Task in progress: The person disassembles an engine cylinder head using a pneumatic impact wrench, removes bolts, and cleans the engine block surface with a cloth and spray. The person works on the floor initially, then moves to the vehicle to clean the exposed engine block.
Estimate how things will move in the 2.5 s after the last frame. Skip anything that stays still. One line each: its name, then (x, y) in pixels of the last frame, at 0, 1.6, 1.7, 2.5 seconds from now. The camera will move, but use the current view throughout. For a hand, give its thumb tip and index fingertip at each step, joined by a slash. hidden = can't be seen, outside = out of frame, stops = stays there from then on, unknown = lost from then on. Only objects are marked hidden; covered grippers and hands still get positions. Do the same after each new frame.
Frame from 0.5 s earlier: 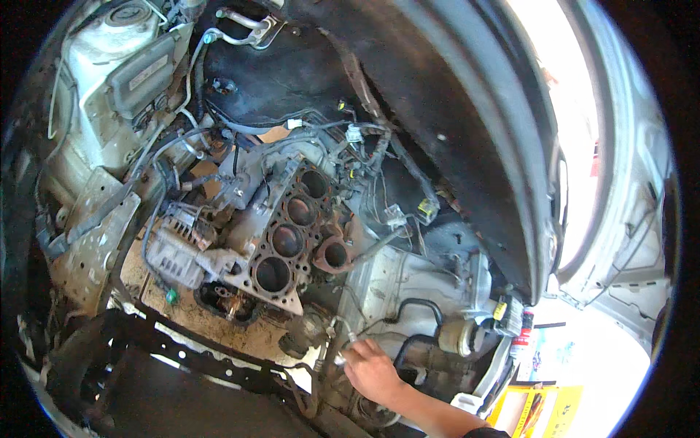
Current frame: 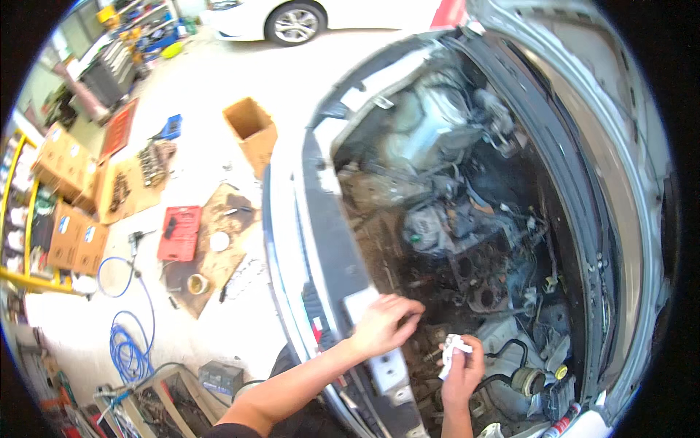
crumpled white cloth: (452, 353) (161, 102) (159, 99) (154, 127)
left hand: (416, 318)/(419, 309) (145, 266)/(147, 271) (146, 263)/(149, 268) (170, 155)/(170, 153)
right hand: (454, 350)/(457, 339) (159, 103)/(162, 100) (158, 98)/(162, 96) (154, 128)/(153, 127)

